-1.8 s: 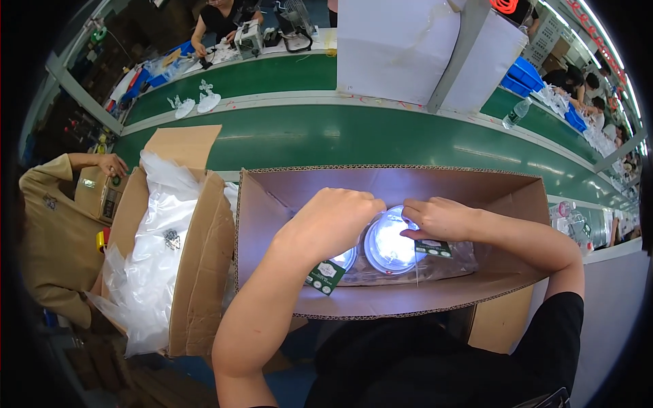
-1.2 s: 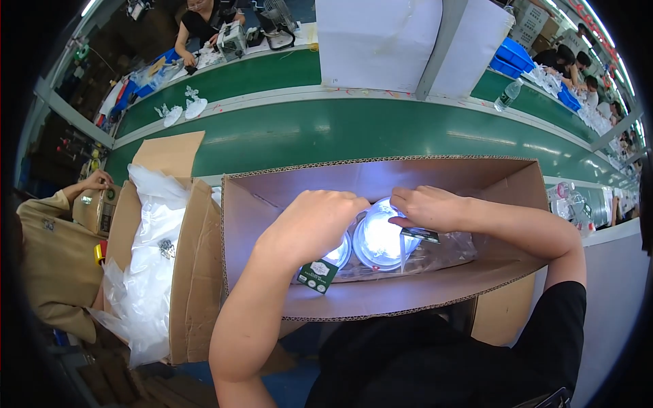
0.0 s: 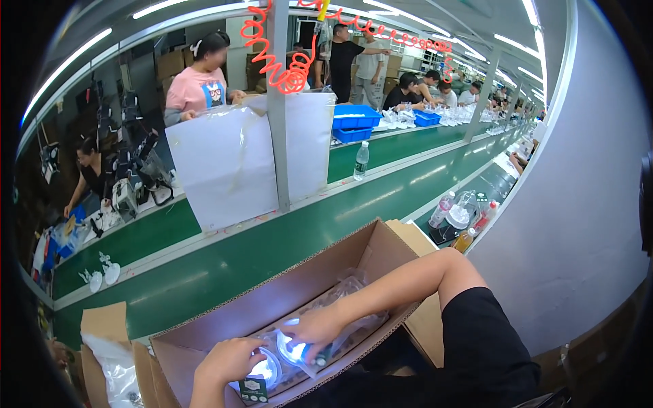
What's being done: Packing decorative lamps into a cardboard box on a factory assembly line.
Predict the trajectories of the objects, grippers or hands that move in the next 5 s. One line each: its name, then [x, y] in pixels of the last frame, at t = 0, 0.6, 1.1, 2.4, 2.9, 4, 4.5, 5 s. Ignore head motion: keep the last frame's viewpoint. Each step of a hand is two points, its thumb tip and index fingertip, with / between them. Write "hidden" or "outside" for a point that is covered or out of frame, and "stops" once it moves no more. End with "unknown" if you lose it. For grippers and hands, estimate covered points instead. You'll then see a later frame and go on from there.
round clear lamp with green tag: [261, 370] [259, 372] [263, 367] [264, 367] [248, 369] stops
left hand: [265, 359]/[266, 346] [266, 357]/[264, 345] [266, 357]/[266, 345] [260, 368]/[259, 353] outside outside outside outside
right hand: [311, 358]/[294, 346] [321, 348]/[299, 336] [325, 336]/[312, 324] [345, 357]/[319, 354] [345, 359]/[324, 353] [343, 344]/[331, 332] stops

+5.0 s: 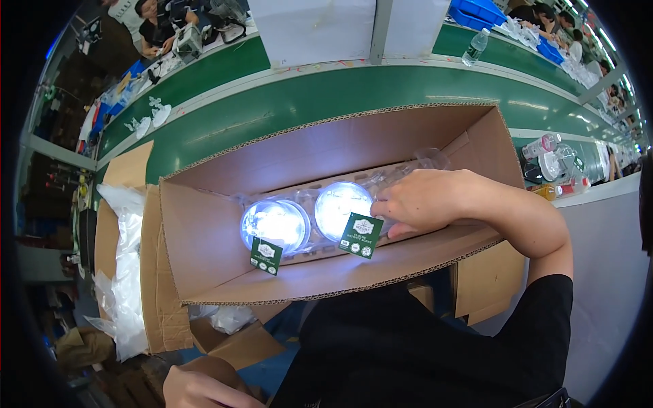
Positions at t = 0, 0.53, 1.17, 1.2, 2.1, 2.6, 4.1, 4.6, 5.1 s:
long open cardboard box: [339, 206] [339, 206] [339, 206] [339, 206] [338, 217] [337, 205] [327, 206] [334, 192] [333, 189]
left hand: outside [233, 350]/[240, 351] [271, 292]/[265, 299] [271, 295]/[266, 300] [267, 300]/[257, 306] [263, 297]/[250, 301] [271, 319]/[259, 320] [258, 300]/[256, 300] [252, 290]/[248, 290]
right hand: [393, 238]/[384, 213] [406, 245]/[390, 221] [399, 228]/[380, 207] [396, 231]/[378, 209] [441, 314]/[410, 264] [424, 289]/[400, 247] [421, 286]/[396, 241] [401, 266]/[379, 248] [399, 262]/[376, 245]

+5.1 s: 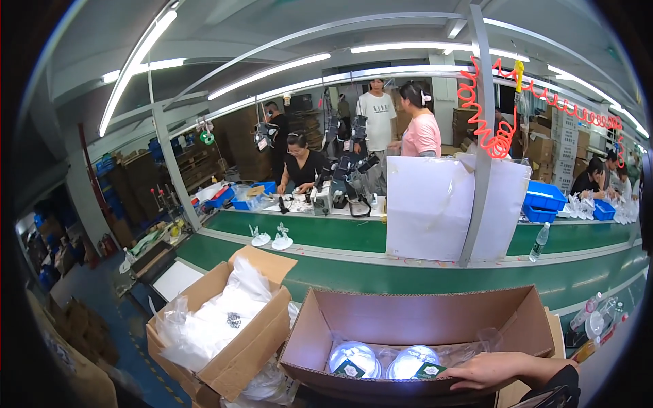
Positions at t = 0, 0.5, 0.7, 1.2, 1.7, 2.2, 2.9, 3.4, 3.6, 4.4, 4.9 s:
left hand: outside outside outside outside [247, 407]/[241, 401] [247, 398]/[239, 391] [256, 385]/[247, 377] [253, 403]/[242, 396] outside/[243, 403] outside/[239, 407] outside
right hand: [452, 390]/[438, 380] [454, 390]/[443, 374] [456, 389]/[449, 374] outside outside/[375, 396] outside outside outside outside outside outside

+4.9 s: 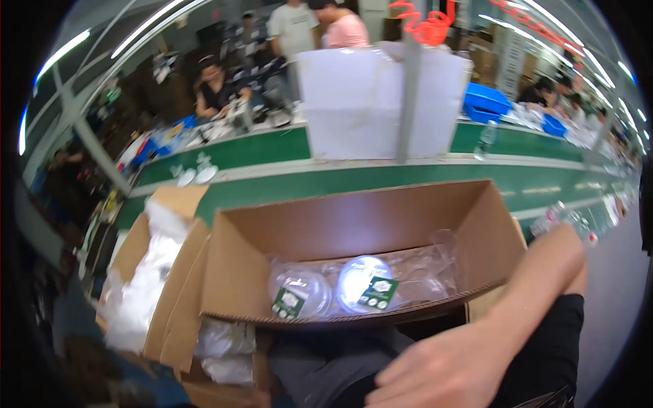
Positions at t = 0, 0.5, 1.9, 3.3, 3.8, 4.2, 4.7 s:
left hand: [276, 366]/[261, 359] [248, 385]/[242, 382] [312, 216]/[306, 208] [307, 213]/[302, 212] stops
right hand: outside [370, 344]/[350, 316] [373, 212]/[385, 196] [377, 217]/[387, 198] stops

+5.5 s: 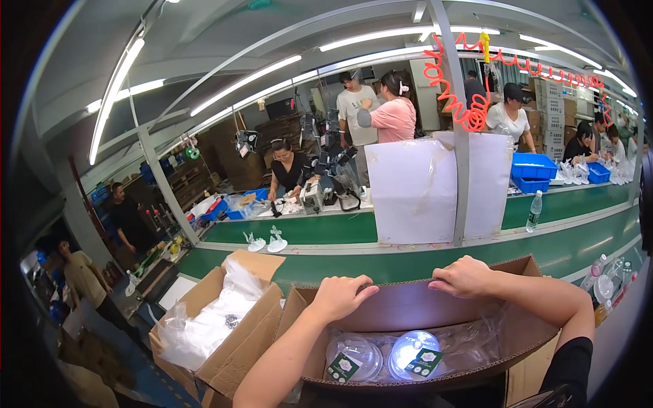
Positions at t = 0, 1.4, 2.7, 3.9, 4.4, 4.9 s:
long open cardboard box: [418, 335] [418, 338] [419, 341] [400, 346] stops
left hand: [374, 287]/[367, 289] [345, 292]/[352, 294] [425, 315]/[414, 323] [369, 283]/[371, 282] [375, 284]/[380, 280] [400, 312]/[412, 290]
right hand: [430, 288]/[440, 282] [422, 289]/[432, 286] [421, 287]/[432, 284] [434, 290]/[442, 288] [432, 296]/[436, 287] [430, 315]/[413, 285]

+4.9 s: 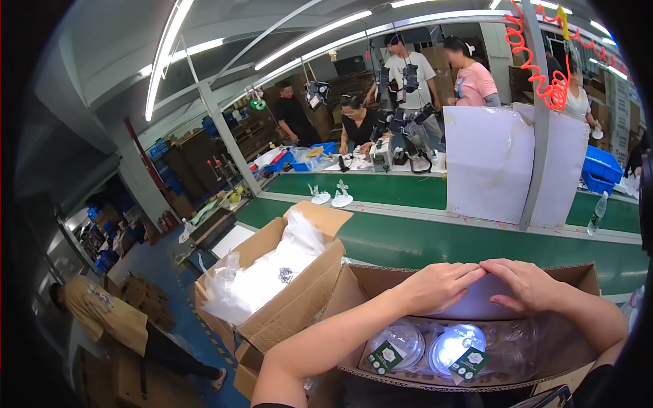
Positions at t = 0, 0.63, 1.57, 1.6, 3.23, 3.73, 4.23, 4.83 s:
right hand: [493, 303]/[486, 266] [504, 293]/[492, 266] [505, 294]/[490, 264] [505, 294]/[491, 264] [503, 294]/[488, 272] stops

